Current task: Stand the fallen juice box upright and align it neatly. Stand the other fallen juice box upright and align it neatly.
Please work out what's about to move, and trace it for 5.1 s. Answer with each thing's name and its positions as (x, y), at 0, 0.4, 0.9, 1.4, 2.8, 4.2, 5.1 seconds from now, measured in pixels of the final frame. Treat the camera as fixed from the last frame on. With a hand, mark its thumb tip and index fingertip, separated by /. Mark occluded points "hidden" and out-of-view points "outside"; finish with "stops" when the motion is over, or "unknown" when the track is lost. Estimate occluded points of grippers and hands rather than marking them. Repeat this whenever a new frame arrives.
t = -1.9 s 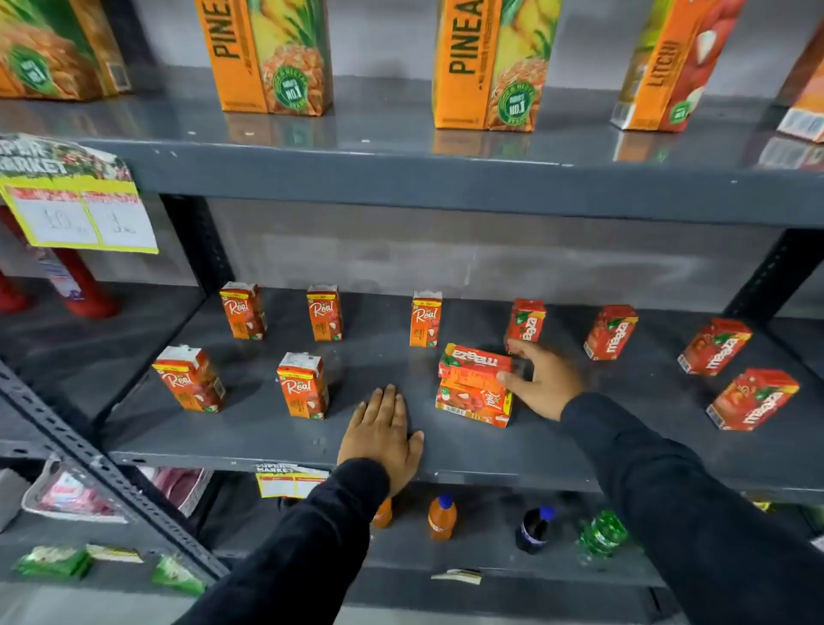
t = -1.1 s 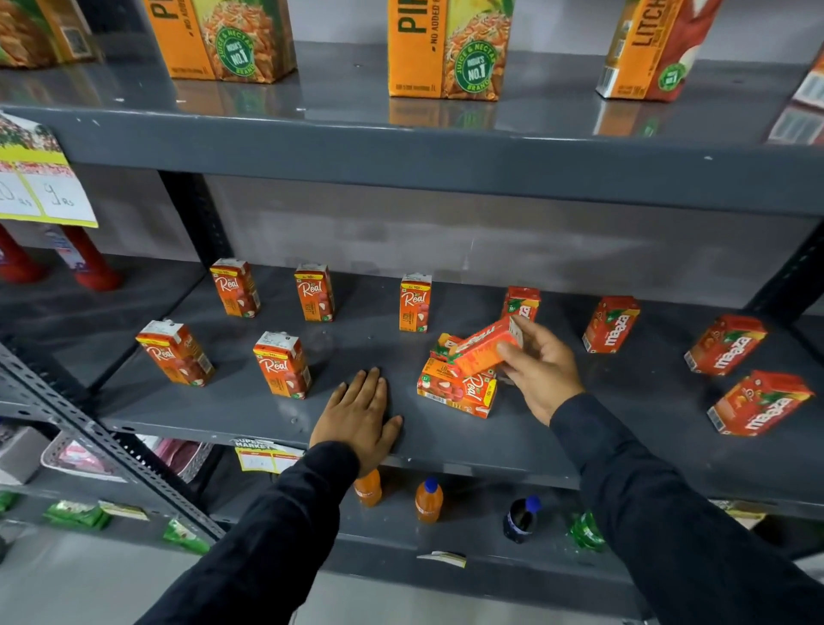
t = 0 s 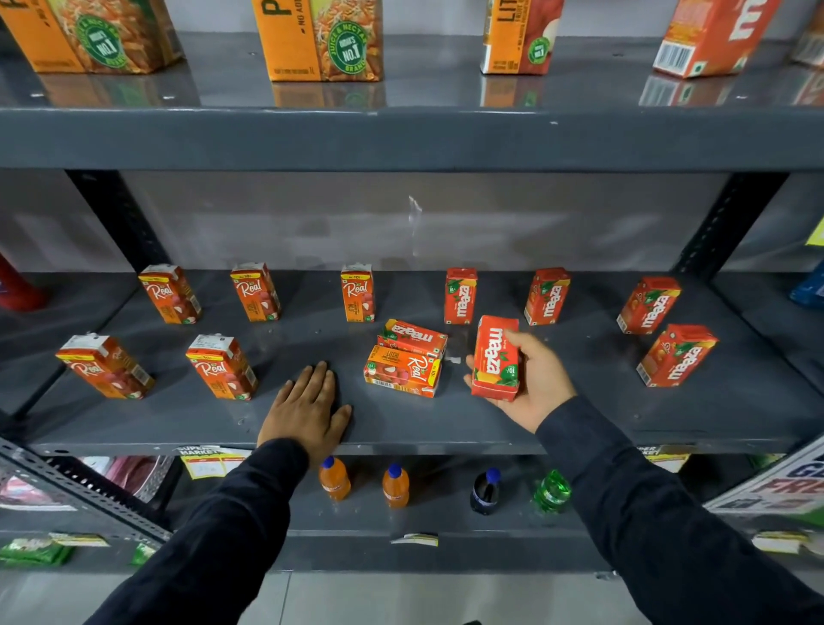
red Maaza juice box: (497, 357) (510, 346) (546, 355) (558, 352) (570, 348) stops
orange Real juice box: (403, 370) (403, 370) (403, 370) (403, 370) (402, 372) (431, 373) (352, 357)
left hand: (348, 405)/(328, 363) (348, 402)/(328, 364) (349, 406)/(327, 366) (349, 399)/(326, 365) (335, 403)/(325, 367) (326, 419)/(318, 403) (324, 421)/(317, 404)
right hand: (493, 343)/(485, 339) (516, 347)/(520, 336) (551, 333)/(548, 335) (552, 364)/(559, 330) (415, 402)/(431, 365) (433, 391)/(453, 334) (354, 384)/(356, 346)

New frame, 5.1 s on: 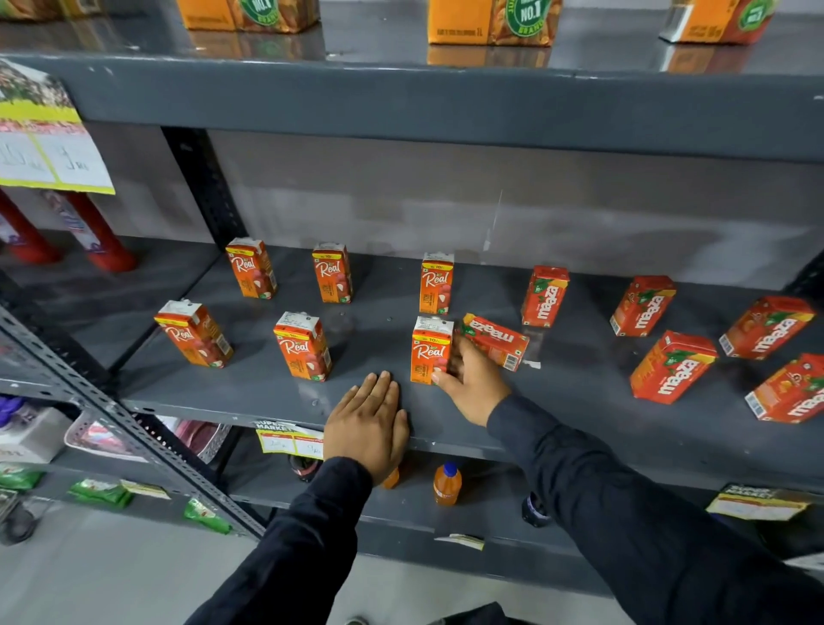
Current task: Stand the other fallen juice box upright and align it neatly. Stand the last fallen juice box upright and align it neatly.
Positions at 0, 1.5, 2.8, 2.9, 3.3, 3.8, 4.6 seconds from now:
red Maaza juice box: (494, 341) (562, 348) (560, 356) (559, 357) (555, 362) (559, 349) (549, 354)
right hand: (430, 378)/(434, 339) (580, 336)/(568, 337) (544, 377)/(554, 353) (546, 378)/(555, 353) (547, 392)/(551, 361) (555, 346)/(565, 298) (546, 387)/(553, 372)

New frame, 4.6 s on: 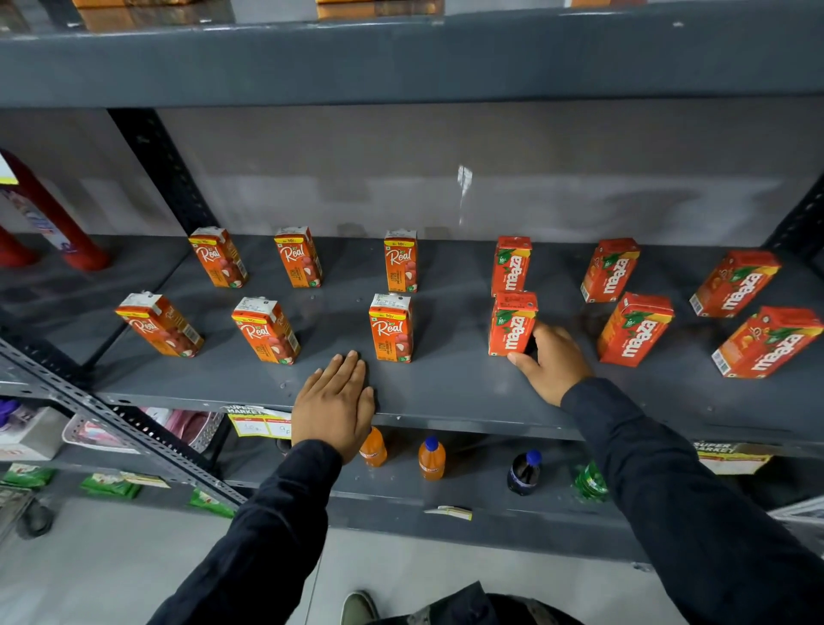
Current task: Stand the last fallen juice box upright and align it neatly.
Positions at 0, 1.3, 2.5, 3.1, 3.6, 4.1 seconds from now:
left hand: (368, 388)/(358, 368) (368, 388)/(357, 371) (371, 387)/(356, 361) (371, 387)/(356, 363) (359, 402)/(341, 379) (349, 418)/(337, 381)
right hand: (512, 357)/(519, 341) (539, 362)/(570, 333) (711, 368)/(806, 365) (726, 369)/(799, 363) (415, 381)/(440, 331) (402, 359)/(413, 343)

